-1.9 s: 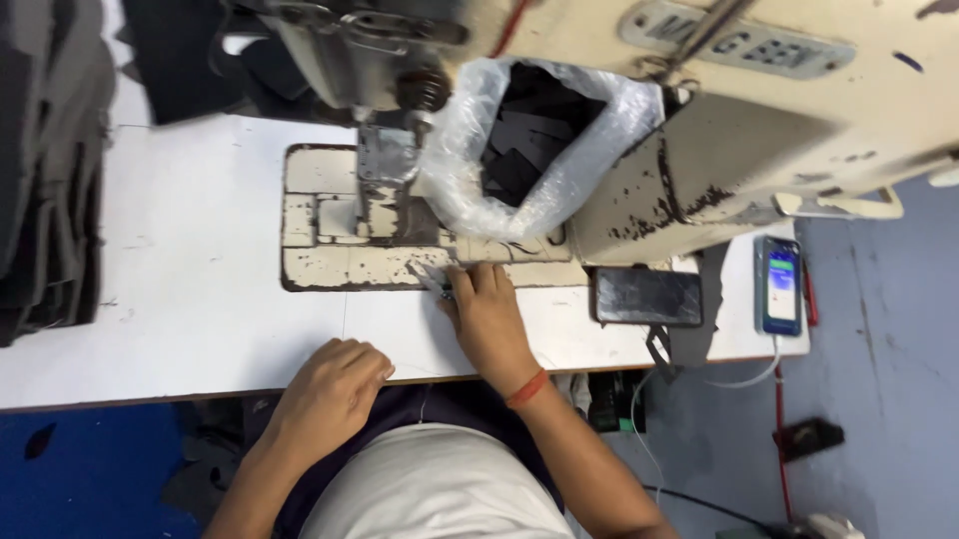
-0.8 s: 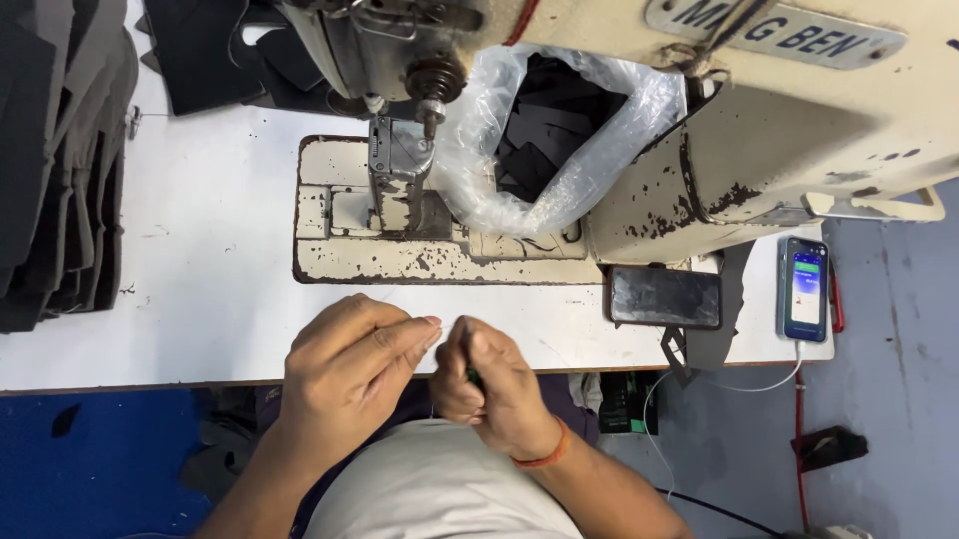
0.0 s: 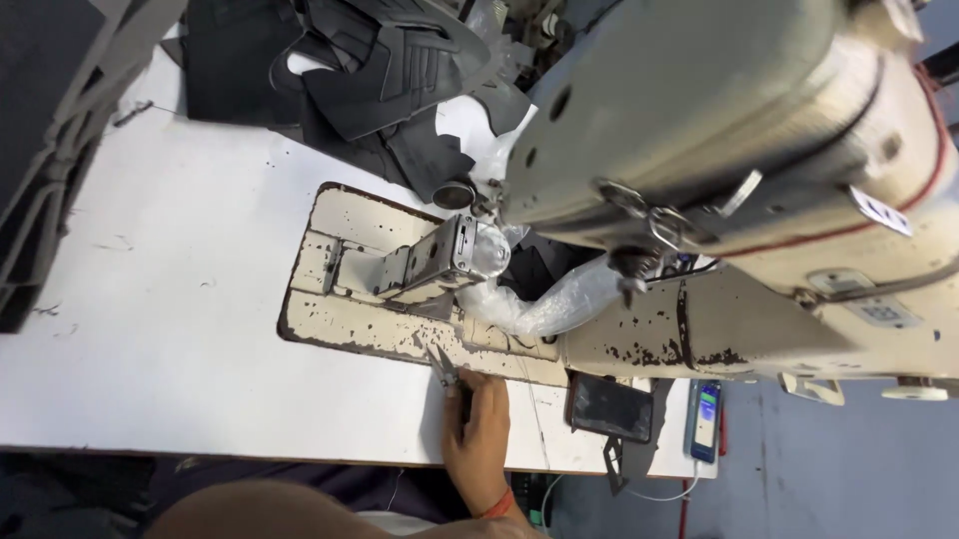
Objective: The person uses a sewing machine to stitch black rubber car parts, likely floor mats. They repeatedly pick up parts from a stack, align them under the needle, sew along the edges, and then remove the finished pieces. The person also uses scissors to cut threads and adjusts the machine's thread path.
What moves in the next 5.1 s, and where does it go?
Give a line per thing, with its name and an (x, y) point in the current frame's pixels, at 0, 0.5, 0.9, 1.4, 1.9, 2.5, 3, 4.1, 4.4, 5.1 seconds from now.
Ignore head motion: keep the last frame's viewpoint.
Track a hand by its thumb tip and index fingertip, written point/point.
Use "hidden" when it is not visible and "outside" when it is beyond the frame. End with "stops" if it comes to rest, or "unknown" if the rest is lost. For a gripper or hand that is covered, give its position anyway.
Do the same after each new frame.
thin sewing thread: (495, 319) (475, 242) (454, 233) (458, 231) (457, 232) (464, 232) stops
right hand: (455, 390)/(464, 376) (460, 404)/(470, 377) (450, 407)/(472, 362) (446, 407)/(470, 361) (450, 409)/(472, 365) (451, 406)/(468, 365) (461, 408)/(470, 371) stops

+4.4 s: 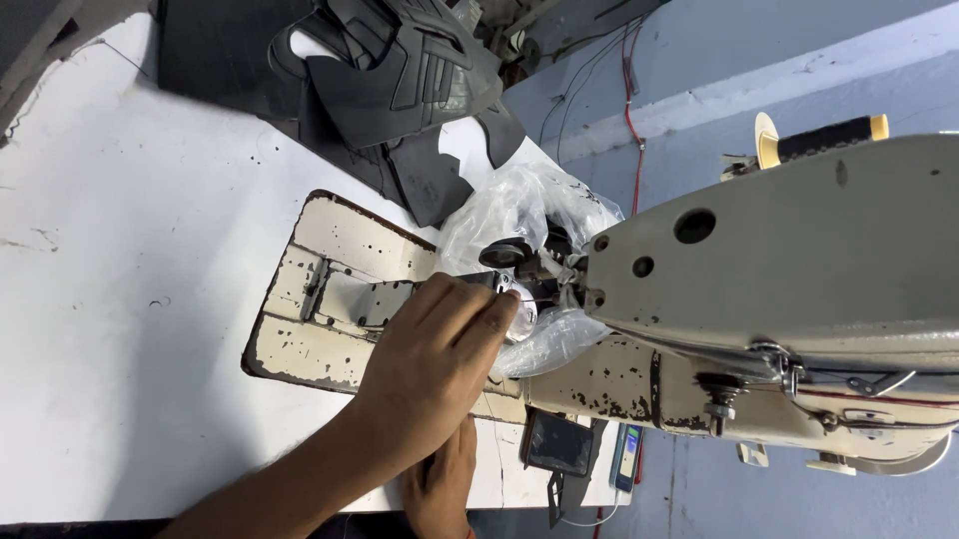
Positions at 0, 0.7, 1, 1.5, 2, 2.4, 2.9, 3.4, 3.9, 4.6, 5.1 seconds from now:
thin sewing thread: (518, 298) (519, 299) (517, 296) (522, 296) (521, 297) (521, 296) (530, 295) (544, 305) (597, 330) (618, 389) (534, 401)
left hand: (498, 336)/(508, 299) (499, 334)/(507, 296) (498, 335)/(507, 296) (499, 337)/(512, 297) (500, 335)/(511, 296) (497, 338)/(511, 298) (495, 324)/(523, 294) (517, 329)/(553, 297) (544, 329)/(572, 313) (554, 394)/(563, 353) (552, 383)/(561, 354)
right hand: (411, 441)/(436, 401) (416, 441)/(431, 401) (415, 441)/(432, 402) (415, 442)/(431, 404) (414, 444)/(429, 404) (414, 441)/(430, 401) (421, 430)/(440, 408) (539, 308)/(549, 307) (681, 367)/(695, 367) (666, 398)/(654, 408) (511, 454)/(504, 459)

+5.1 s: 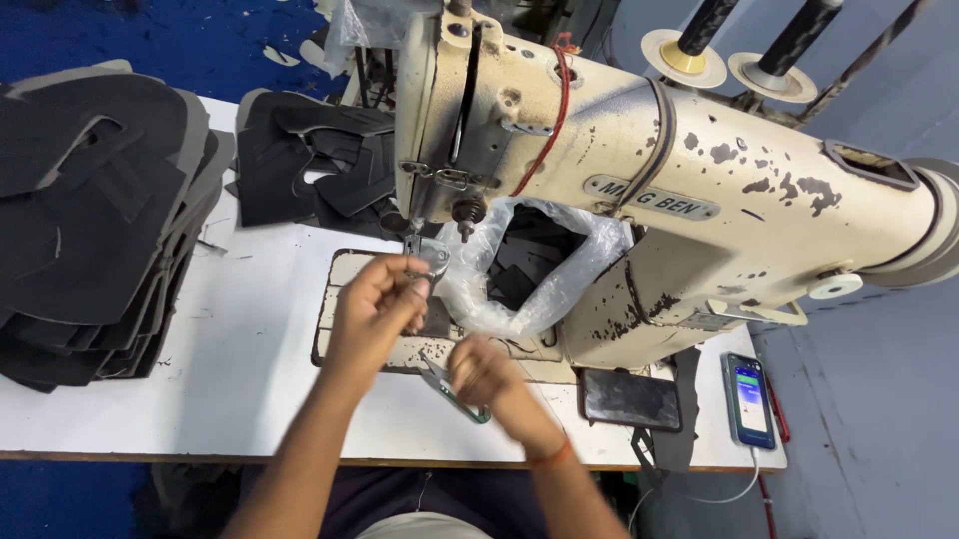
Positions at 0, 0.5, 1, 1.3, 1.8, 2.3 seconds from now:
thin sewing thread: (442, 311) (407, 360) (419, 309) (426, 322) (391, 286) hidden
left hand: (428, 288)/(432, 270) (412, 271)/(392, 239) (406, 327)/(406, 322) (420, 354)/(418, 354) (357, 299)/(363, 295) (206, 207)/(129, 152)
right hand: (462, 362)/(459, 368) (401, 438)/(408, 444) (432, 315)/(440, 309) (434, 252)/(449, 248) (437, 313)/(439, 309) (495, 406)/(500, 391)

